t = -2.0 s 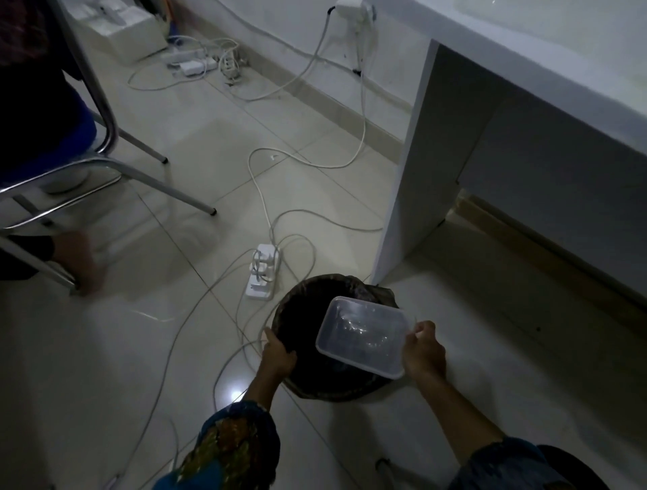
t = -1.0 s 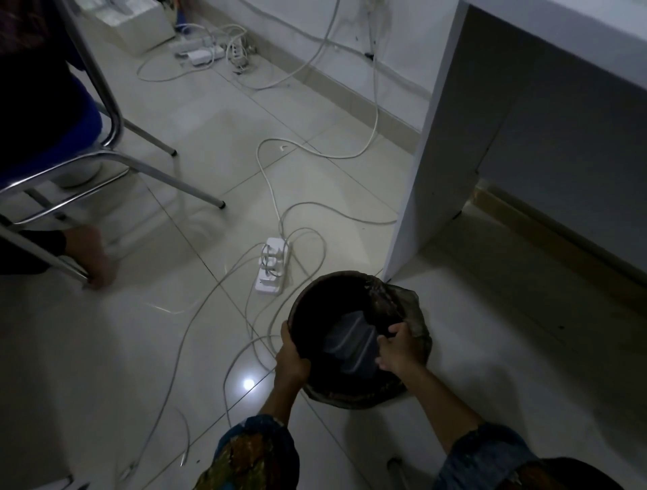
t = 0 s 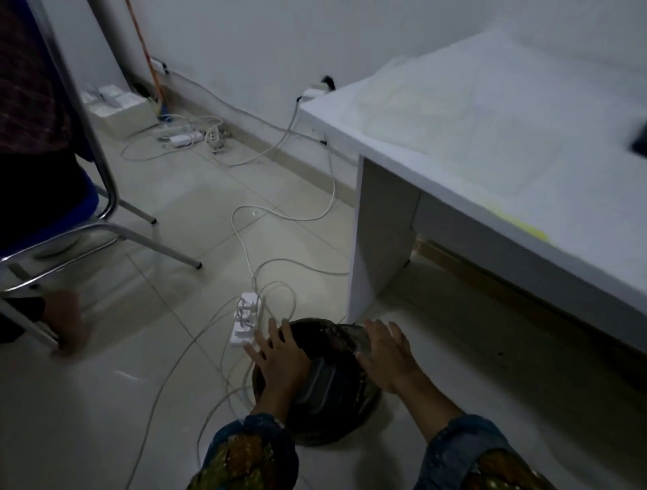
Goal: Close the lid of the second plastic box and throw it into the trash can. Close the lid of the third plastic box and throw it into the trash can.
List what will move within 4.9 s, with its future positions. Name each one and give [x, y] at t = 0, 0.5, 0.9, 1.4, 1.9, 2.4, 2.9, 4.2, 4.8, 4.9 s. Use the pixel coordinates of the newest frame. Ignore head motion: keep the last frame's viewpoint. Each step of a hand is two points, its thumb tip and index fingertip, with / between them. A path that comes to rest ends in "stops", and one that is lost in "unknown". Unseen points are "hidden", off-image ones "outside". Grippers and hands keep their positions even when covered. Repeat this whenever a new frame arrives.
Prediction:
clear plastic box: [404, 109] [404, 109] [404, 109] [404, 109] [404, 109] [413, 115] [427, 122] outside outside [645, 214]
clear plastic lid: [497, 150] [497, 150] [497, 150] [497, 150] [497, 150] [510, 161] [554, 157] outside outside outside
left hand: [295, 347]/[279, 314] [322, 324]/[310, 281] [331, 289]/[322, 235] [429, 175]/[375, 115] [456, 132]/[380, 84] [447, 125]/[396, 111] [461, 122]/[407, 110] outside/[644, 107] outside/[637, 107] outside/[632, 104]
right hand: [357, 343]/[366, 310] [355, 367]/[350, 320] [382, 315]/[376, 260] [525, 224]/[502, 206] [610, 187]/[558, 167] [566, 169]/[533, 169] [636, 194]/[617, 162] outside outside outside

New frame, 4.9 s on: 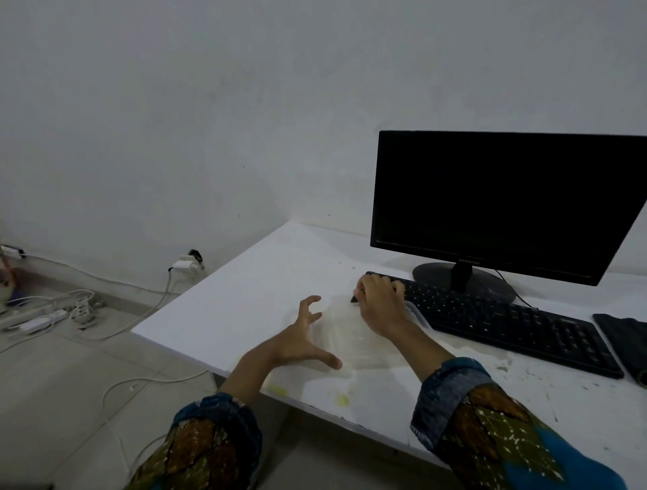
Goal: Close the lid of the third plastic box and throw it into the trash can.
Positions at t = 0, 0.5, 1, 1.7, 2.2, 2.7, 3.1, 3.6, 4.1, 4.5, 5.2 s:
clear plastic box: [362, 343] [368, 343] [370, 344] [367, 344] [375, 346] [376, 348] [377, 348] [375, 348] [368, 327] [368, 324] [313, 342]
clear plastic lid: [374, 323] [371, 323] [373, 326] [368, 326] [376, 330] [378, 332] [380, 331] [378, 331] [371, 313] [371, 312] [314, 338]
left hand: [342, 357]/[321, 297] [322, 288]/[316, 295] [324, 317]/[326, 307] [323, 314]/[325, 301] [352, 307]/[339, 290] [357, 317]/[345, 302] [357, 317]/[346, 303] [332, 310]/[316, 301] [311, 293]/[331, 326] [307, 292]/[329, 327] [246, 316]/[244, 340]
right hand: [360, 285]/[359, 286] [386, 310]/[404, 296] [396, 311]/[405, 298] [422, 326]/[408, 300] [417, 327]/[411, 301] [411, 315]/[407, 308] [411, 312]/[403, 312] [429, 329]/[427, 325] [426, 307]/[412, 326] [430, 298]/[403, 331] [377, 309]/[368, 343]

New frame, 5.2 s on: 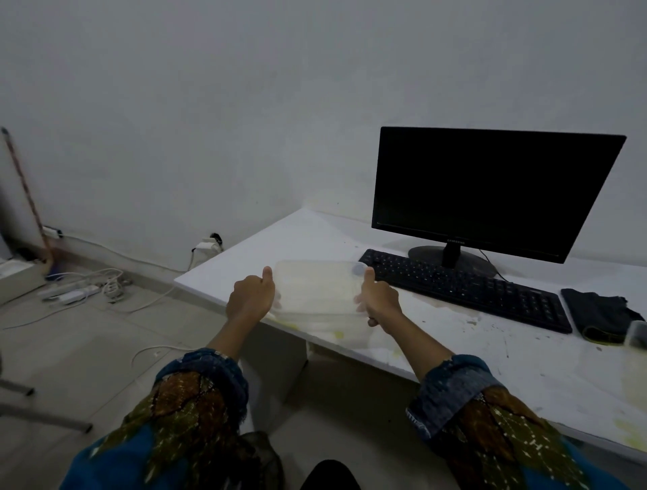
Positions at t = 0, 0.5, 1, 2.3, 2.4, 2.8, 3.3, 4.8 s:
clear plastic box: [316, 293] [268, 323] [225, 362] [224, 441] [224, 445] [225, 472] [219, 480] outside
clear plastic lid: [316, 283] [268, 313] [225, 355] [223, 436] [224, 440] [224, 468] [217, 478] outside
left hand: [264, 266]/[262, 289] [212, 291]/[213, 310] [163, 332]/[178, 365] [163, 480]/[154, 488] [164, 489]/outside outside outside outside
right hand: [368, 267]/[361, 297] [322, 288]/[313, 323] [279, 323]/[278, 353] [258, 404]/[264, 429] [259, 408]/[266, 435] [252, 440]/[265, 469] [238, 460]/[247, 482] [243, 455]/[252, 449]

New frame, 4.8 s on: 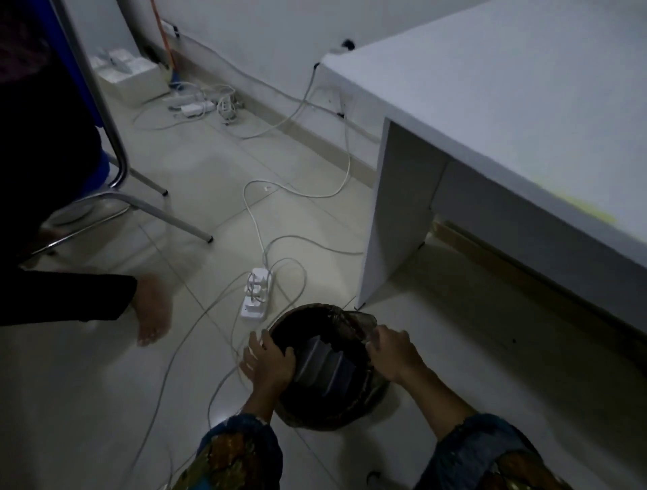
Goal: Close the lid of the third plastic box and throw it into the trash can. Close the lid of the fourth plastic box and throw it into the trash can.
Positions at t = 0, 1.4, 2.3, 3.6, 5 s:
left hand: [289, 344]/[261, 328] outside/[619, 244] unknown
right hand: [369, 339]/[376, 332] outside unknown

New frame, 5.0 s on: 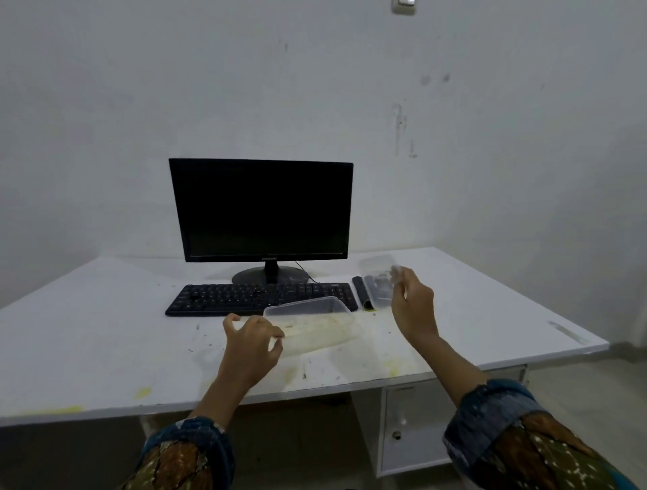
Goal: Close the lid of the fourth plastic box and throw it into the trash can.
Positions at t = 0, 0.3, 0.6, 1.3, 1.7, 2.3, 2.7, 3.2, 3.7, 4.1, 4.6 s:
clear plastic box: [311, 325] [286, 325] [280, 327] [283, 329] [277, 328] [281, 331] [281, 331] [280, 330] [241, 319] [183, 331] [99, 385]
clear plastic lid: [380, 280] [349, 280] [320, 293] [282, 310] [274, 308] [279, 312] [278, 312] [277, 309] [238, 303] [179, 318] [91, 373]
left hand: [276, 360]/[278, 350] [250, 342]/[249, 342] [238, 321]/[235, 311] [226, 315]/[241, 314] [249, 293]/[243, 283] [264, 304]/[255, 294] [255, 302]/[240, 291] [237, 300]/[236, 321] [186, 287]/[180, 314] [114, 300]/[109, 331] [2, 348]/outside
right hand: [401, 276]/[394, 266] [374, 276]/[378, 266] [348, 299]/[356, 288] [314, 304]/[317, 305] [291, 296]/[305, 278] [280, 304]/[297, 291] [288, 295]/[300, 288] [322, 291]/[320, 292] [290, 287]/[286, 298] [242, 293]/[237, 307] [177, 327]/[170, 347]

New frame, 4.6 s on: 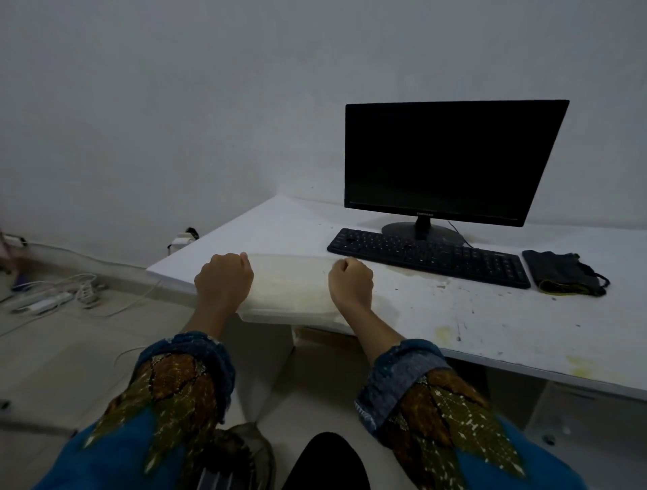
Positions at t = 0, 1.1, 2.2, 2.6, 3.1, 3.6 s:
clear plastic box: [291, 292] [196, 372] [201, 446] [211, 457] [210, 453] [188, 476]
clear plastic lid: [291, 281] [196, 364] [200, 442] [211, 454] [209, 450] [182, 471]
black lined trash can: [238, 460] [238, 460] [238, 460] [238, 460] [204, 489] [207, 486]
left hand: [240, 248]/[234, 274] [138, 350]/[141, 368] [159, 450]/[162, 448] outside/[133, 486] outside outside
right hand: [346, 262]/[342, 276] [235, 336]/[236, 332] [228, 406]/[233, 402] [237, 421]/[244, 415] [227, 426]/[240, 419] [189, 457]/[203, 448]

